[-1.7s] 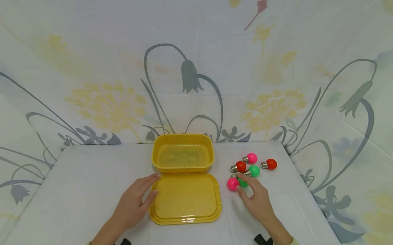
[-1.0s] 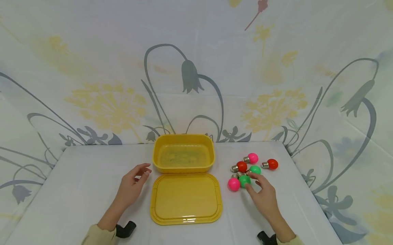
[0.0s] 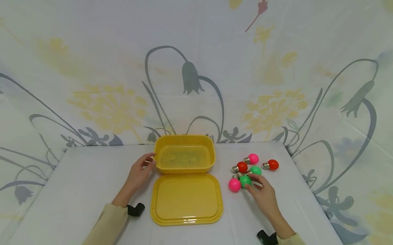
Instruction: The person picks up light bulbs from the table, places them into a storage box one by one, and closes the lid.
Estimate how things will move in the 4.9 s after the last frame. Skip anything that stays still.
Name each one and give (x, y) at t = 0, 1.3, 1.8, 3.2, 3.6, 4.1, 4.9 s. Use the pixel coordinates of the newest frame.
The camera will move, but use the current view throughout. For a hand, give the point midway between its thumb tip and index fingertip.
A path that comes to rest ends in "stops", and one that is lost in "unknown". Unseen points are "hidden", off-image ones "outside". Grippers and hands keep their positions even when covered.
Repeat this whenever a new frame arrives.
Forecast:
green light bulb: (244, 180) (244, 179) (245, 179) (247, 174) (241, 169) (229, 162) (221, 151)
left hand: (158, 157) (165, 154) stops
right hand: (248, 179) (246, 178) (247, 178) (249, 173) (243, 169) (232, 162) (224, 150)

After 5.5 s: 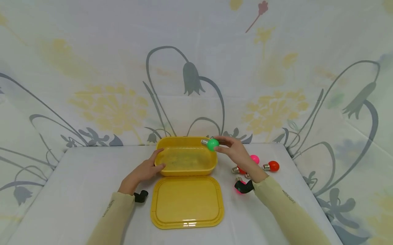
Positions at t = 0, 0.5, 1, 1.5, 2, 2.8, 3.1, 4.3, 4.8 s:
green light bulb: (211, 144) (203, 141) (198, 139) (193, 137) (188, 139) (184, 142) (182, 144) (177, 147) (176, 149)
right hand: (215, 143) (208, 139) (203, 137) (197, 136) (193, 137) (189, 140) (187, 142) (181, 145) (181, 147)

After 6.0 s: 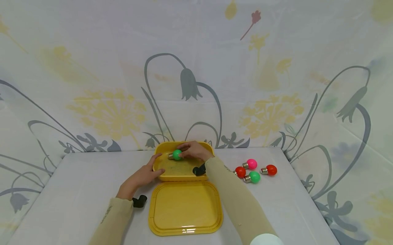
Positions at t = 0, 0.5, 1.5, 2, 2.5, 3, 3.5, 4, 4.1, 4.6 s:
right hand: (180, 152) (180, 151) (185, 145) (190, 145) (198, 150) (210, 156) (226, 165) (238, 175) (239, 177) (243, 183)

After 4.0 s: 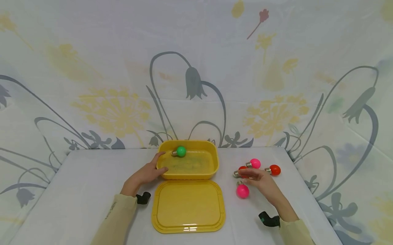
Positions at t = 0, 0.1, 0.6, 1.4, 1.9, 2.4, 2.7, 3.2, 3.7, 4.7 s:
right hand: (242, 175) (243, 177) (247, 183) (246, 188) stops

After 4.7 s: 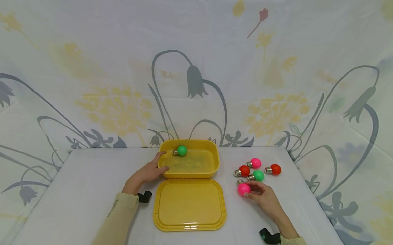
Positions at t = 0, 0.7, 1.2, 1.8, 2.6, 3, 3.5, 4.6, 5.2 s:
pink light bulb: (243, 189) (243, 187) (243, 187) (240, 182) (235, 176) (234, 175) (230, 172) (225, 164) (218, 158)

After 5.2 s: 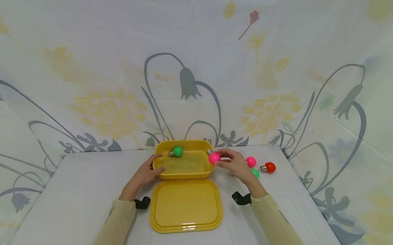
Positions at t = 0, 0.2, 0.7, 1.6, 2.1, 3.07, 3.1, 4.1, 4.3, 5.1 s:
pink light bulb: (214, 158) (211, 158) (208, 155) (204, 147) (201, 146) (195, 147) (195, 147) (194, 148) (193, 149) (190, 151)
right hand: (216, 157) (214, 157) (211, 154) (206, 147) (203, 145) (199, 146) (198, 146) (196, 147) (195, 147) (193, 150)

